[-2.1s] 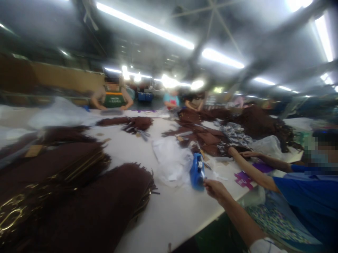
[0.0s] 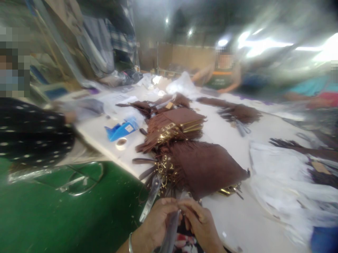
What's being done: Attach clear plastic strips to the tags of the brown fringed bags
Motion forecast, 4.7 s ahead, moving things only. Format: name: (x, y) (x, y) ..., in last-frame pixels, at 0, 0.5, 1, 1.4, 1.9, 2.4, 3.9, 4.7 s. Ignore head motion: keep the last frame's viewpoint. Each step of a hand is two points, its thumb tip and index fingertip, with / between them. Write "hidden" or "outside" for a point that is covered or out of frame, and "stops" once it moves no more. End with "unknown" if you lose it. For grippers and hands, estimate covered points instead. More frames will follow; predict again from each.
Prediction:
long clear plastic strip: (172, 226) (174, 221) (176, 221) (180, 215) (177, 214) (178, 214) (181, 209) (183, 210)
right hand: (182, 208)/(178, 207) (200, 208)/(192, 208) (198, 215)/(192, 221) (188, 212)/(185, 221) (183, 208)/(181, 213) (185, 208)/(182, 214) (184, 209)/(182, 212) (193, 211)/(186, 207)

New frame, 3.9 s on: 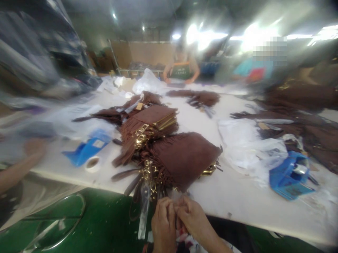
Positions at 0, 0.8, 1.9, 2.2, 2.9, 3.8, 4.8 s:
long clear plastic strip: (174, 207) (176, 208) (175, 210) (175, 210) (175, 214) (178, 214) (182, 231)
left hand: (170, 206)/(172, 202) (170, 204)/(173, 202) (171, 202)/(174, 203) (171, 203)/(174, 204) (173, 204)/(173, 205) (177, 211)/(176, 207) (181, 202)/(182, 206)
right hand: (176, 207)/(176, 210) (184, 205)/(178, 203) (181, 210)/(177, 210) (180, 205)/(180, 211) (178, 211)/(179, 211) (178, 201)/(178, 207) (184, 200)/(181, 207)

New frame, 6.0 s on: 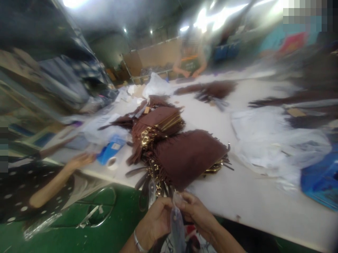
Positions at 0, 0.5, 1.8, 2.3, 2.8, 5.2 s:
brown fringed bag: (190, 155) (190, 155) (187, 151) (195, 152) (226, 96) (226, 96)
left hand: (177, 205)/(182, 203) (175, 197)/(181, 199) unknown

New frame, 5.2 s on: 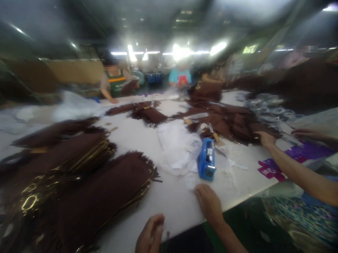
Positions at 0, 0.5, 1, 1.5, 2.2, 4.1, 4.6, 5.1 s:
short clear plastic strip: (191, 183) (196, 186) (195, 191) (176, 215) outside hidden hidden hidden
right hand: (196, 191)/(195, 191) (202, 188)/(201, 190) (205, 189)/(203, 196) (180, 209)/(180, 210) (125, 249)/outside unknown

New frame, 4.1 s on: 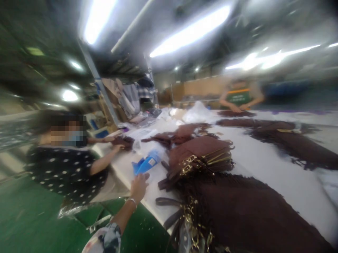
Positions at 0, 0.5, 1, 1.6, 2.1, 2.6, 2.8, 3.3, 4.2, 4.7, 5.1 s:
left hand: (147, 183)/(147, 178) (147, 176)/(145, 176) outside outside outside outside outside outside outside outside outside

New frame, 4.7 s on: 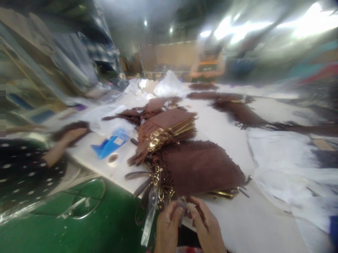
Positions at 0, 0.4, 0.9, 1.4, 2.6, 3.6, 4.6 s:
short clear plastic strip: (182, 209) (183, 211) (184, 210) (184, 212) (187, 222) (186, 220) (185, 219)
left hand: (182, 206)/(186, 203) (183, 204)/(187, 204) (182, 199)/(187, 200) (183, 199)/(183, 199) (184, 205)/(183, 209) (183, 208)/(183, 208) (182, 212)/(183, 212)
right hand: (191, 207)/(187, 201) (188, 203)/(186, 207) (189, 201)/(188, 205) (189, 201)/(187, 203) (193, 214)/(186, 209) (195, 228)/(188, 209) (194, 231)/(188, 211)

